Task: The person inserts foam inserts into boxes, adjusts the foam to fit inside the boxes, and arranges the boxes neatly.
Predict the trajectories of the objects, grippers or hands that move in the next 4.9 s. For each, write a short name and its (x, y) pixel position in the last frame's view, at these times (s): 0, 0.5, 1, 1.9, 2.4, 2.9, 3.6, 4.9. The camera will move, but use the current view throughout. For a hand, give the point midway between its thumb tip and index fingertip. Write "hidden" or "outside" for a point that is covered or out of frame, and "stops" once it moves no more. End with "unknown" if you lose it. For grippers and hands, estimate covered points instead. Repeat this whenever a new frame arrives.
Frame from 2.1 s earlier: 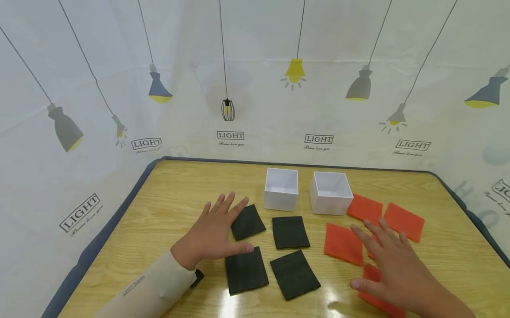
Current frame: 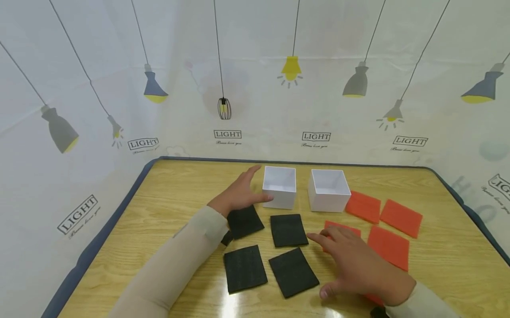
black foam square: (293, 272) (293, 272) (293, 272) (293, 272) (293, 272) (293, 271) (295, 266) (301, 233)
right hand: (309, 258) (305, 258) (301, 261) (298, 266) (298, 265) (299, 264) (302, 257) (307, 230)

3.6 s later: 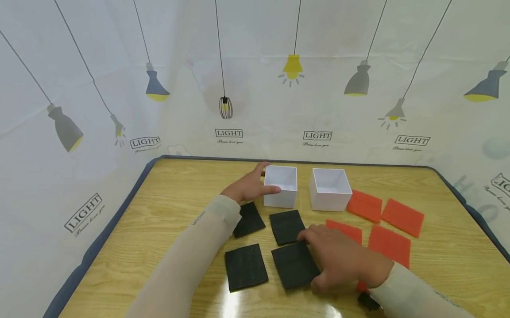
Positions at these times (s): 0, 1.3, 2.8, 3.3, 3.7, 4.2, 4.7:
black foam square: (296, 265) (302, 232) (295, 190) (293, 180) (292, 175) (289, 171) (286, 171)
right hand: (303, 256) (308, 229) (304, 191) (300, 182) (299, 177) (295, 173) (292, 173)

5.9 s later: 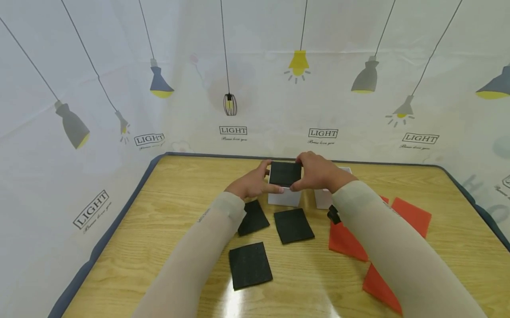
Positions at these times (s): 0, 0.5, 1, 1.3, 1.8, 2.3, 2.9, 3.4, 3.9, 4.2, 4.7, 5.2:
right hand: (292, 174) (291, 174) (283, 185) (282, 187) (283, 191) (289, 192) (289, 194) (285, 197) (278, 209) (275, 216) (271, 226) (266, 236)

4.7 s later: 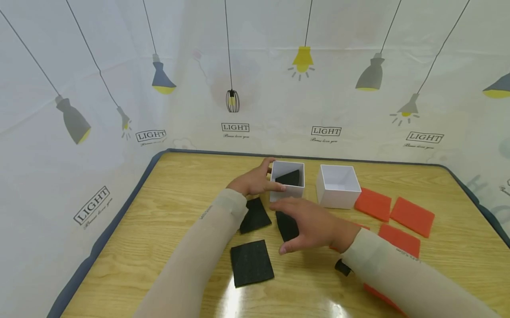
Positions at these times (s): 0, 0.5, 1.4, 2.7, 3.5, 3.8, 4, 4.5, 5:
black foam square: (252, 262) (252, 262) (252, 262) (252, 263) (254, 265) (258, 261) (261, 258) (270, 246) (277, 232)
right hand: (273, 224) (268, 234) (264, 248) (262, 255) (266, 256) (269, 252) (272, 250) (281, 239) (287, 226)

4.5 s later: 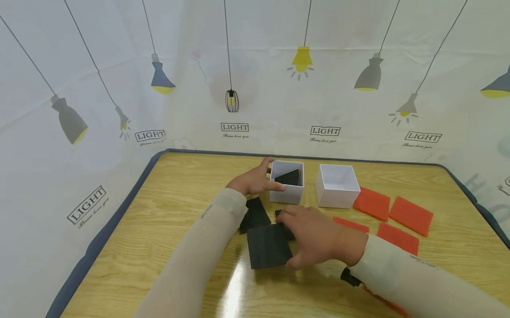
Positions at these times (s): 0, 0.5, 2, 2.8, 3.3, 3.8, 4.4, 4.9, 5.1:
black foam square: (269, 246) (277, 231) (287, 183) (288, 170) stops
right hand: (280, 238) (286, 226) (298, 183) (298, 172) (296, 170) (296, 171) (291, 176) (289, 188) (288, 189)

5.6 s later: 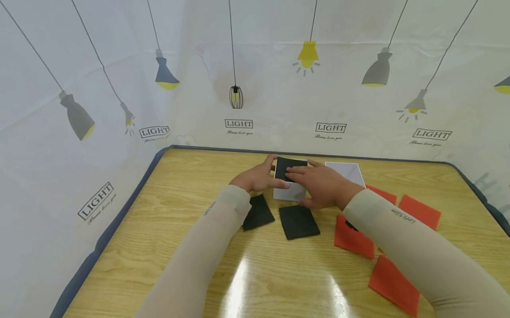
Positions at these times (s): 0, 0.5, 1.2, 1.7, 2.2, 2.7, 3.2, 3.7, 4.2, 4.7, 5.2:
right hand: (291, 188) (291, 186) (289, 189) (289, 190) (289, 184) (295, 187) (302, 202) (307, 215) (307, 218) stops

